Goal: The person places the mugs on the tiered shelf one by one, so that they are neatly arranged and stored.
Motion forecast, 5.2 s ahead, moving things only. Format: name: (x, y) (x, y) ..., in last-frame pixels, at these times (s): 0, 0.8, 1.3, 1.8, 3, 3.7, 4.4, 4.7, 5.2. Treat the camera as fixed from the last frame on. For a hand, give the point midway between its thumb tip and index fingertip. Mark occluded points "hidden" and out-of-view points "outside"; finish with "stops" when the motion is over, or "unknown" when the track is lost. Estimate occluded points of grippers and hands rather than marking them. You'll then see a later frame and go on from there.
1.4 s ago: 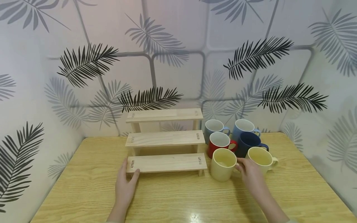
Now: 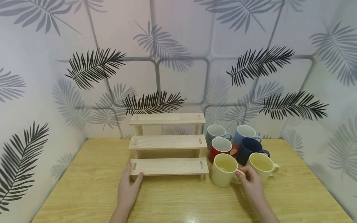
pale yellow mug: (225, 170) (224, 170) (223, 168) (219, 153) (163, 115) (145, 109) (146, 107) (149, 108) (149, 108)
right hand: (233, 166) (233, 166) (232, 162) (229, 148) (175, 108) (155, 101) (157, 99) (161, 101) (162, 101)

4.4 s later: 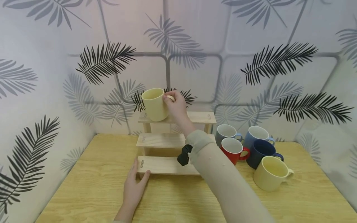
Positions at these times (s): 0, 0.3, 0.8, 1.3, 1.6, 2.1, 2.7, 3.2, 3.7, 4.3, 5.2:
right hand: (166, 97) (170, 98) (171, 99) (180, 101) (186, 105) (196, 121) (215, 143) (233, 154) (253, 160) (275, 160) (281, 163)

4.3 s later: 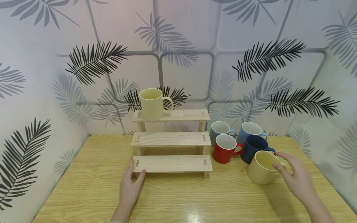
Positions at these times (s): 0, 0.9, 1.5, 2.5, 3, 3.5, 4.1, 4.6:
pale yellow mug: (263, 167) (263, 167) (264, 167) (261, 168) (257, 168) (248, 167) (232, 151) (214, 129)
right hand: (267, 154) (273, 158) (273, 159) (269, 166) (263, 163) (255, 159) (241, 143) (223, 123)

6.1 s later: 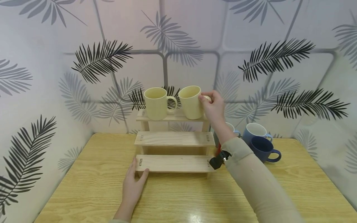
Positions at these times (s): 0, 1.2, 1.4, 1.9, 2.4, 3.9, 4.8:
red mug with white interior: (219, 149) (219, 149) (219, 149) (219, 149) (219, 149) (232, 149) (234, 153)
right hand: (200, 97) (205, 99) (205, 99) (208, 102) (221, 116) (236, 143) (238, 151)

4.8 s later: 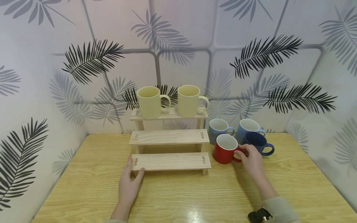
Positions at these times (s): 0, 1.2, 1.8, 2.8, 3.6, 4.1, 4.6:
red mug with white interior: (225, 149) (226, 149) (227, 150) (229, 145) (201, 137) (171, 130) (152, 127)
right hand: (232, 147) (233, 147) (234, 148) (237, 142) (213, 133) (184, 125) (165, 122)

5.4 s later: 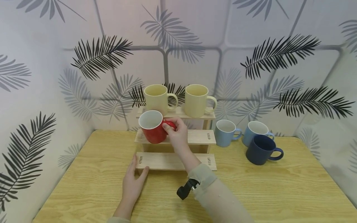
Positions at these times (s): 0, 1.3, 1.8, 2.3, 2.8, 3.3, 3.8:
right hand: (166, 122) (176, 125) (197, 135) (219, 131) (233, 125) (233, 126) (232, 128)

